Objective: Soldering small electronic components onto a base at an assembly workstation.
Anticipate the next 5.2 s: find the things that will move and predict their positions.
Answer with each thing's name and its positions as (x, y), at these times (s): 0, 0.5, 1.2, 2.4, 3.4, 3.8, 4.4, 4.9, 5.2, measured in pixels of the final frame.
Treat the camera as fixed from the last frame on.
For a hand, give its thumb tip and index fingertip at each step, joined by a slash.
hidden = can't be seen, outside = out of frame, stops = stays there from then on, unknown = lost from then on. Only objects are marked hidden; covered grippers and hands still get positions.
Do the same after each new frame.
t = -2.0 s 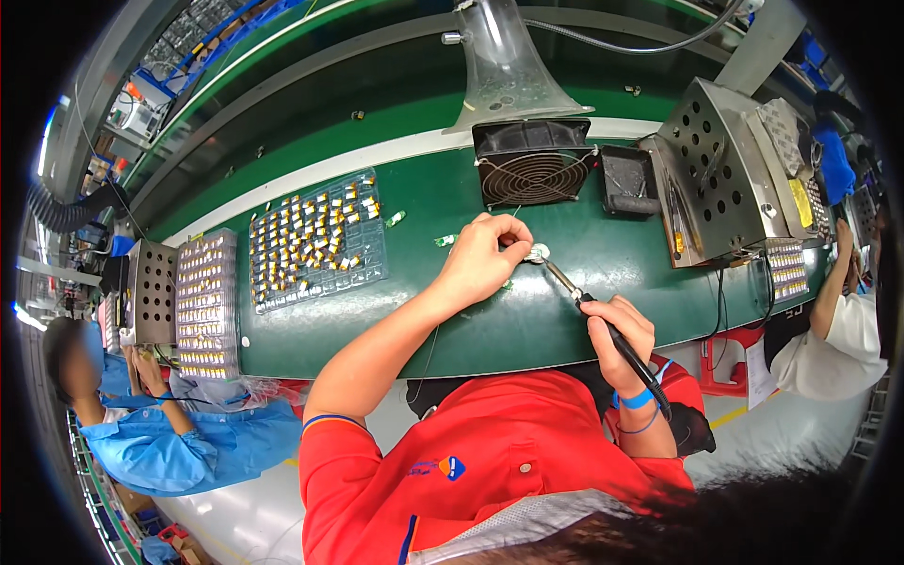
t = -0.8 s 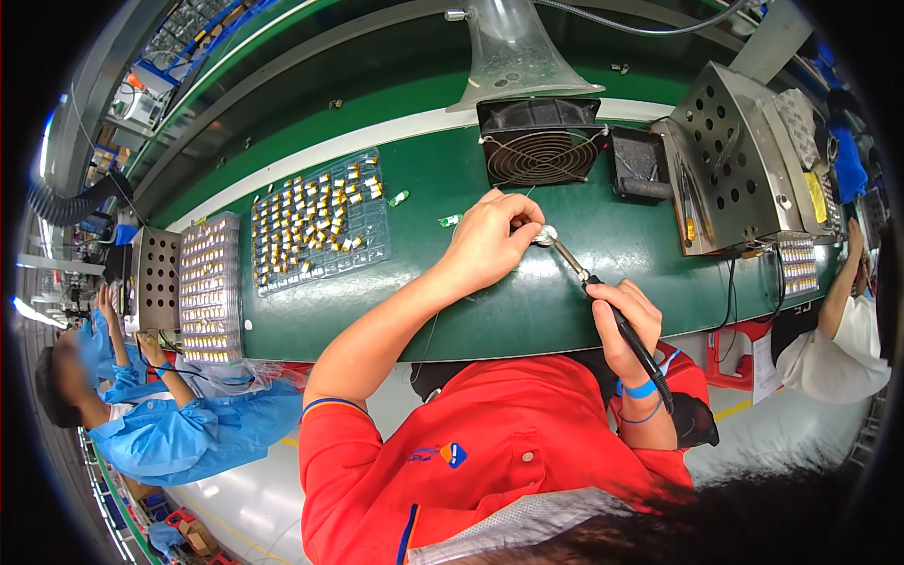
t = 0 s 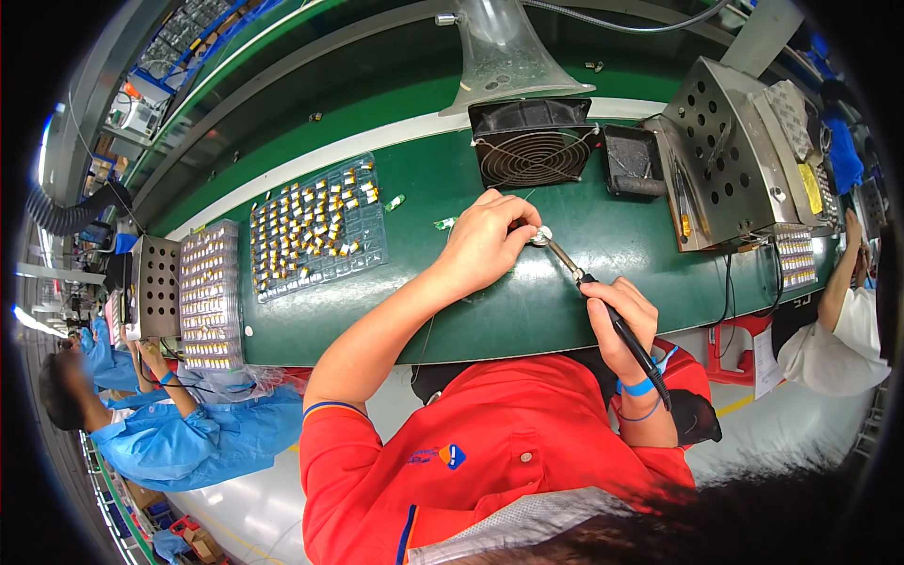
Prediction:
black-handled soldering iron: (605, 304) (605, 304) (603, 304) (627, 262) (623, 273) (621, 266) (613, 303) stops
small green circuit board: (541, 234) (543, 235) (544, 235) hidden (314, 109) stops
small silver and yellow battery: (517, 226) hidden hidden hidden (310, 114) stops
left hand: (531, 232)/(532, 226) (533, 232)/(532, 227) (533, 233)/(534, 225) (398, 106)/(397, 90) (531, 237)/(537, 228) (510, 240)/(541, 214) (521, 237)/(527, 232) stops
right hand: (594, 298)/(591, 285) (594, 299)/(590, 285) (593, 299)/(590, 285) (616, 258)/(609, 241) (608, 264)/(606, 248) (613, 268)/(609, 240) (604, 299)/(604, 286) stops

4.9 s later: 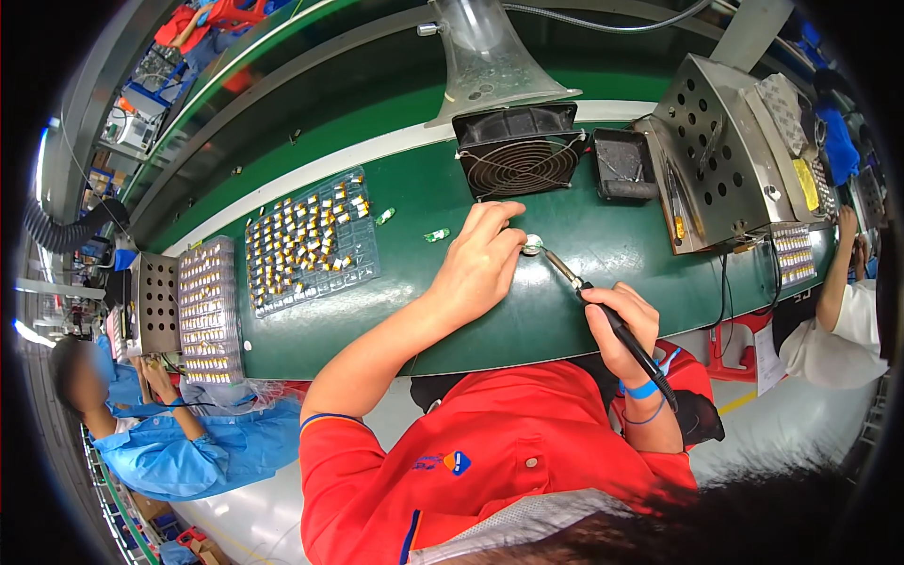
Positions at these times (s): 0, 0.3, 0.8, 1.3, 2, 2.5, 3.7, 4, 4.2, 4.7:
thin solder wire: hidden hidden hidden hidden (338, 341) hidden (428, 344) stops
left hand: (517, 247)/(521, 240) (517, 249)/(521, 241) (525, 250)/(529, 240) (352, 244)/(350, 230) (367, 211)/(367, 205) (538, 312)/(544, 300) (522, 248)/(519, 242) stops
right hand: (590, 306)/(591, 292) (590, 306)/(590, 292) (589, 307)/(589, 292) (599, 305)/(596, 293) (599, 304)/(597, 291) (556, 312)/(565, 287) (596, 305)/(592, 294) stops

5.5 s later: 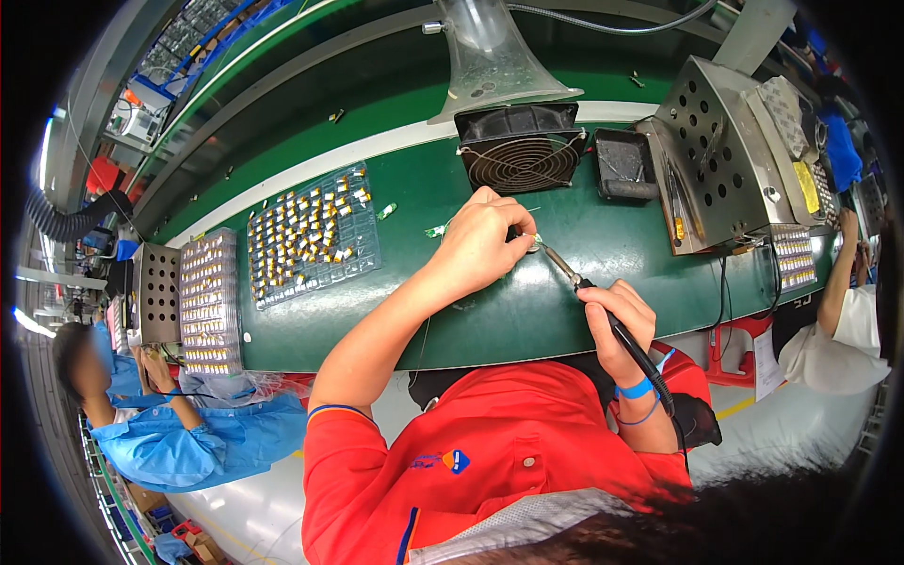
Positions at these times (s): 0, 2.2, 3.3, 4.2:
thin solder wire: (427, 332) hidden (413, 237) (412, 356)
small green circuit board: (534, 242) hidden (293, 117) (293, 117)
small green circuit board: (387, 210) (387, 210) hidden (528, 239)

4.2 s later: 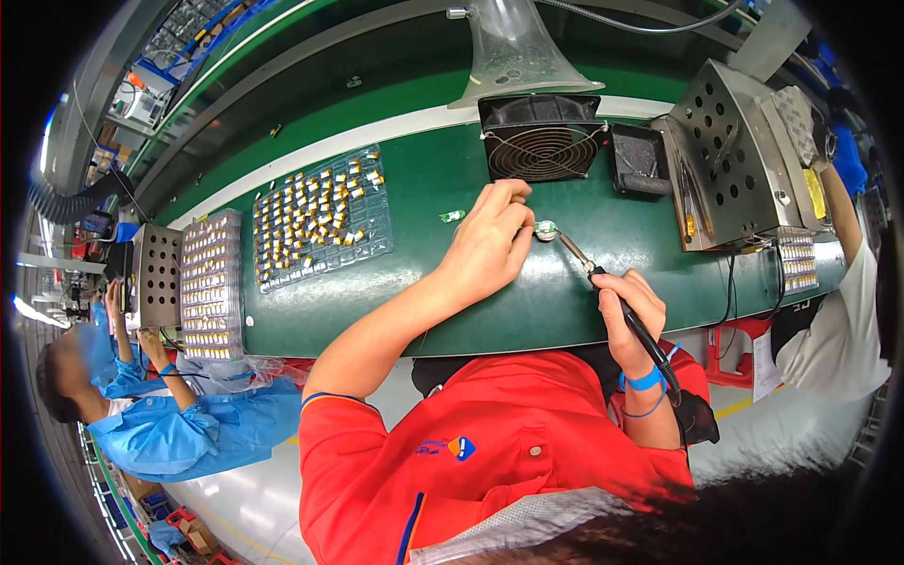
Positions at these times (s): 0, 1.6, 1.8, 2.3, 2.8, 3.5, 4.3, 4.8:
black-handled soldering iron: (616, 297) (650, 261) (663, 261) (633, 281) (598, 276) (588, 282) (620, 293) (615, 295)
thin solder wire: (422, 342) (340, 322) (343, 318) (344, 314) (401, 335) (427, 290) (454, 244) (455, 243)
small silver and yellow battery: hidden hidden hidden hidden (502, 251) (517, 239) (532, 226) (532, 228)
left hand: (523, 230)/(524, 222) (378, 189)/(378, 176) (376, 183)/(378, 175) (366, 173)/(362, 171) (491, 254)/(494, 247) (536, 286)/(548, 279) (540, 230)/(533, 224) (539, 231)/(532, 225)
right hand: (607, 287)/(601, 276) (675, 257)/(651, 240) (686, 253)/(666, 238) (636, 280)/(623, 255) (563, 284)/(574, 264) (568, 286)/(575, 259) (603, 292)/(608, 269) (597, 292)/(600, 274)

